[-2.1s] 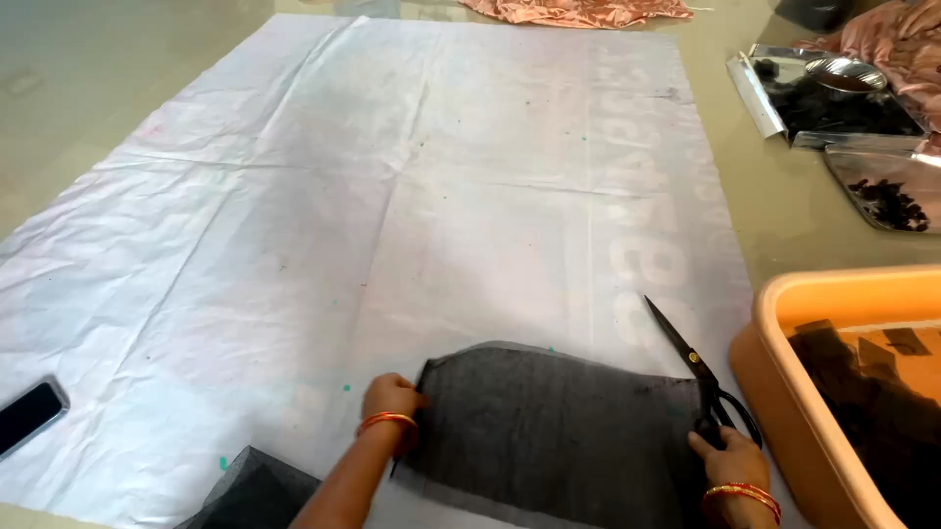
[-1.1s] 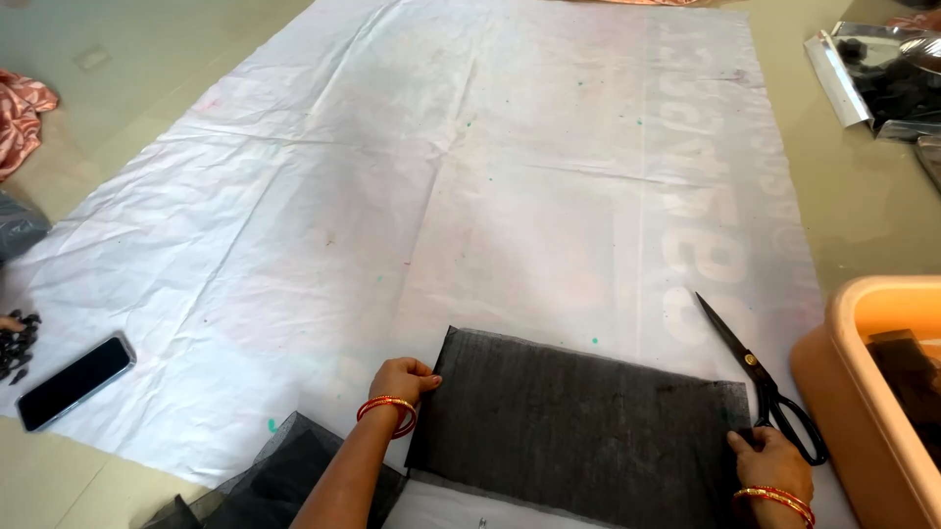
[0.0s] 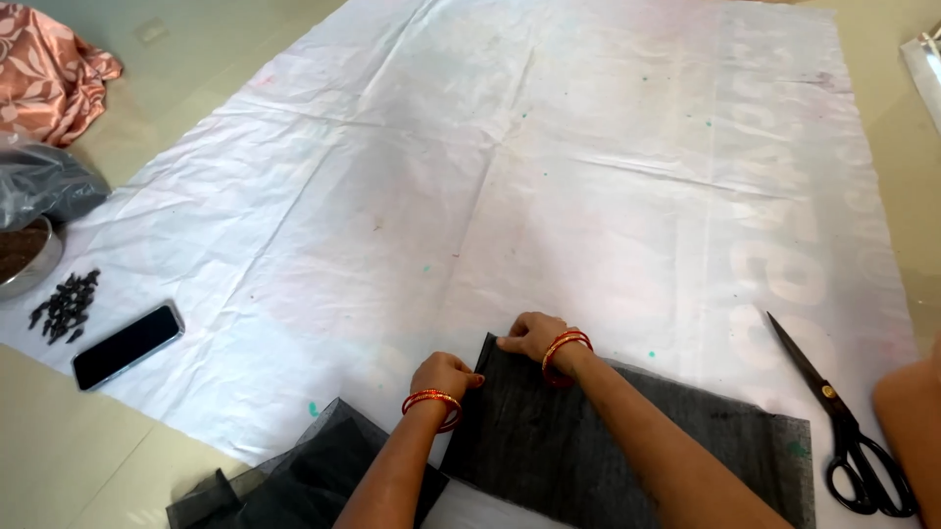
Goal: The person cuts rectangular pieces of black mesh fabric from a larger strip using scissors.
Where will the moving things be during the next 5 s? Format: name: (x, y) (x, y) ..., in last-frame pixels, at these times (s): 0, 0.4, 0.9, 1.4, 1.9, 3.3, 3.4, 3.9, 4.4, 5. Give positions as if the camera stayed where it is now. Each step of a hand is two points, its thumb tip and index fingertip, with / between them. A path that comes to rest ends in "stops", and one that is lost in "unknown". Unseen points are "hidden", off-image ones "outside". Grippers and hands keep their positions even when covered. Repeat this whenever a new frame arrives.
black mesh fabric strip: (625, 448) (622, 446) (623, 446) (623, 446) (628, 455) (583, 429) (583, 424) (573, 423) (613, 436) (627, 445)
left hand: (482, 380)/(470, 381) (481, 377)/(469, 381) (482, 379)/(468, 382) (477, 379)/(469, 384) (481, 378)/(473, 384) (444, 385)/(437, 392) (444, 384)/(438, 392) (436, 390)/(430, 399) (455, 378)/(450, 388) (473, 415)/(456, 417)
right hand: (500, 345)/(514, 339) (513, 327)/(498, 313) (484, 410)/(491, 360) (480, 411)/(489, 361) (539, 422)/(570, 374) (755, 449)/(795, 450) (752, 450)/(791, 461) (720, 450)/(778, 457) (805, 446)/(814, 456) (799, 457)/(813, 465)

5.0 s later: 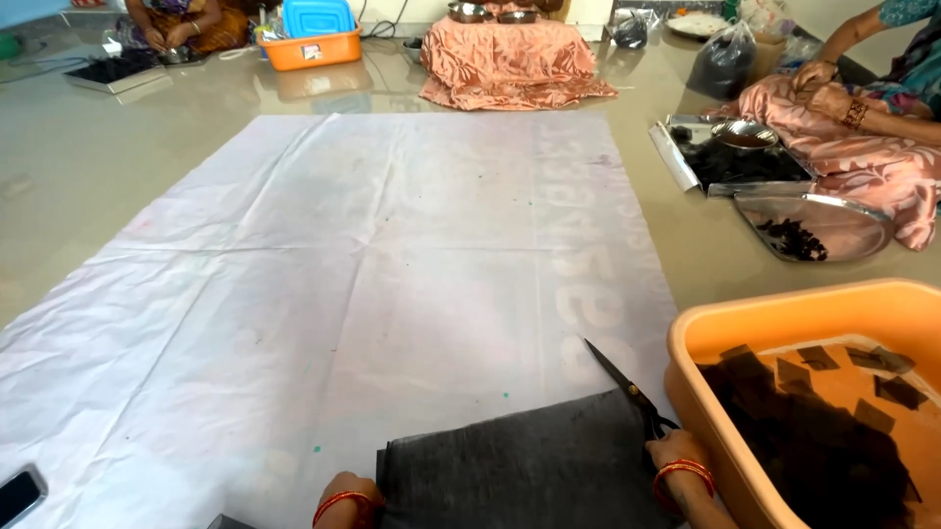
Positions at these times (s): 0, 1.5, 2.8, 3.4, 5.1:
black mesh fabric strip: (518, 478) (498, 453) (486, 467) (486, 473) (505, 466)
left hand: (378, 493)/(363, 500) (446, 424)/(445, 433) (423, 454)/(422, 459) (415, 462)/(414, 466) (430, 464)/(430, 468)
right hand: (646, 444)/(659, 448) (446, 440)/(451, 435) (479, 471)/(472, 451) outside/(582, 516) outside

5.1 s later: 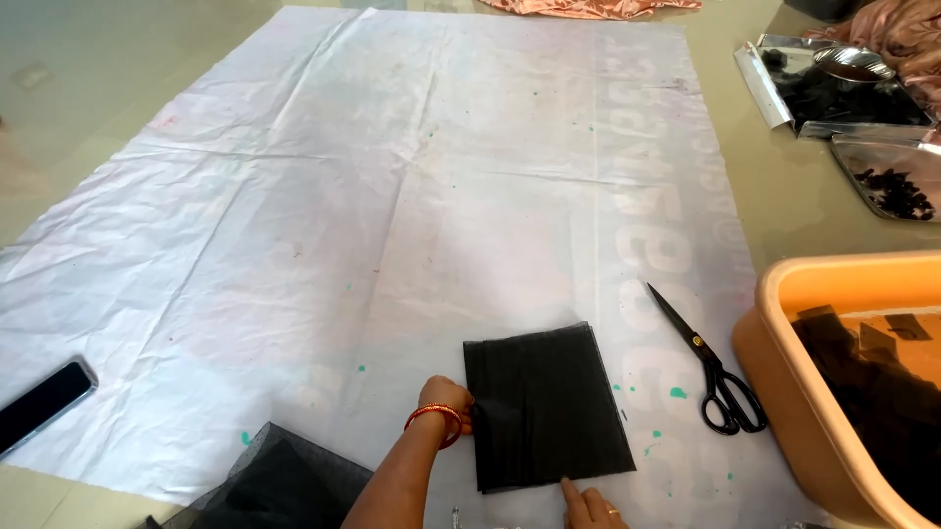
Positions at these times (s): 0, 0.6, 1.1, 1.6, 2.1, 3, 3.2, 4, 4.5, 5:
left hand: (470, 398)/(470, 401) (470, 397)/(470, 399) (470, 397)/(471, 400) (469, 399)/(467, 401) (468, 399)/(470, 405) (465, 398)/(465, 404) (464, 398)/(466, 405) (503, 399)/(502, 378) (529, 427)/(537, 362) (530, 431)/(541, 364)
right hand: (577, 513)/(565, 481) (507, 513)/(499, 491) (526, 510)/(520, 478) (521, 463)/(530, 428) (556, 404)/(586, 377) (559, 417)/(576, 389) (558, 416)/(581, 388) (563, 485)/(582, 461) (544, 484)/(560, 464) outside/(609, 519)

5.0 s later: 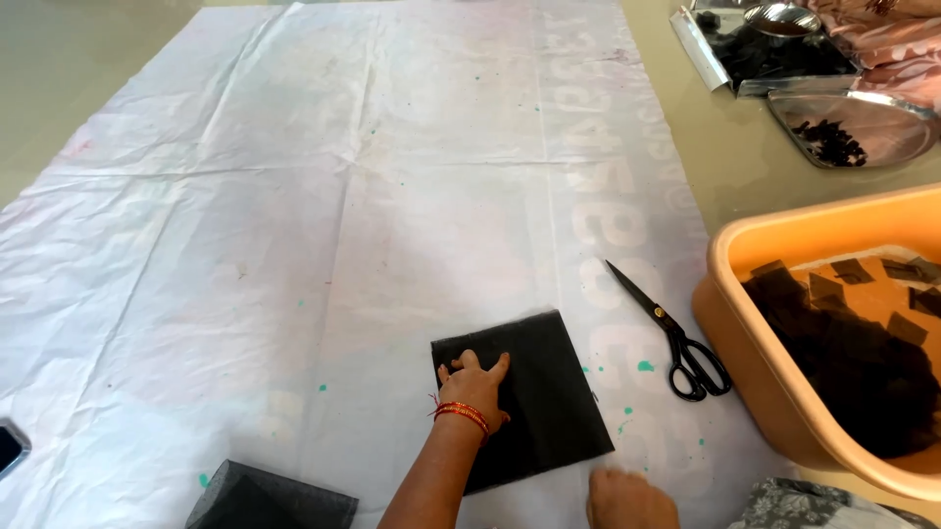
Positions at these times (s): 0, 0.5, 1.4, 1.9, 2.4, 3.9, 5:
black mesh fabric strip: (519, 400) (516, 396) (520, 398) (517, 399) (524, 398) (484, 402) (478, 410)
left hand: (503, 422)/(507, 353) (501, 422)/(510, 353) (498, 428)/(514, 352) (496, 428)/(513, 353) (497, 424)/(516, 351) (457, 377)/(439, 372) (451, 398)/(444, 411)
right hand: (587, 518)/(592, 495) (569, 396)/(563, 365) (569, 379)/(562, 309) (599, 437)/(576, 366) (580, 396)/(599, 382) (465, 438)/(464, 388) (461, 454)/(463, 395)

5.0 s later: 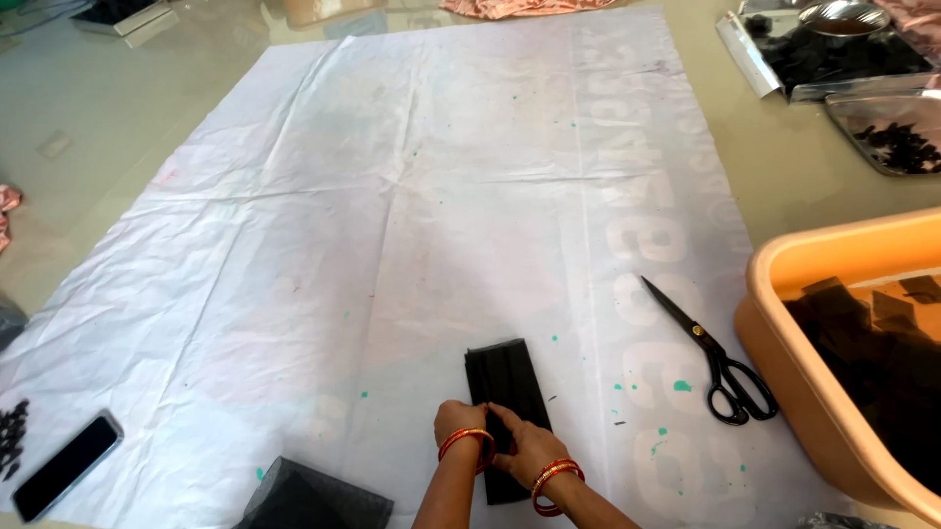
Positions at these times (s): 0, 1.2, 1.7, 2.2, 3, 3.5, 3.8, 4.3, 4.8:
black mesh fabric strip: (510, 419) (595, 402) (587, 371) (568, 397) (565, 391) (575, 402) (562, 413) (567, 390) (533, 375)
left hand: (484, 405)/(477, 417) (577, 374)/(592, 380) (545, 349)/(559, 346) (520, 344)/(543, 335) (523, 338)/(545, 325) (567, 354)/(576, 358) (538, 336)/(537, 335) (583, 372)/(600, 392) (515, 339)/(529, 380)
right hand: (492, 461)/(495, 403) (629, 394)/(619, 396) (643, 413)/(636, 396) (635, 435)/(623, 407) (676, 429)/(645, 392) (598, 449)/(589, 448) (597, 453)/(590, 453) (594, 451)/(589, 456) (707, 425)/(692, 411)

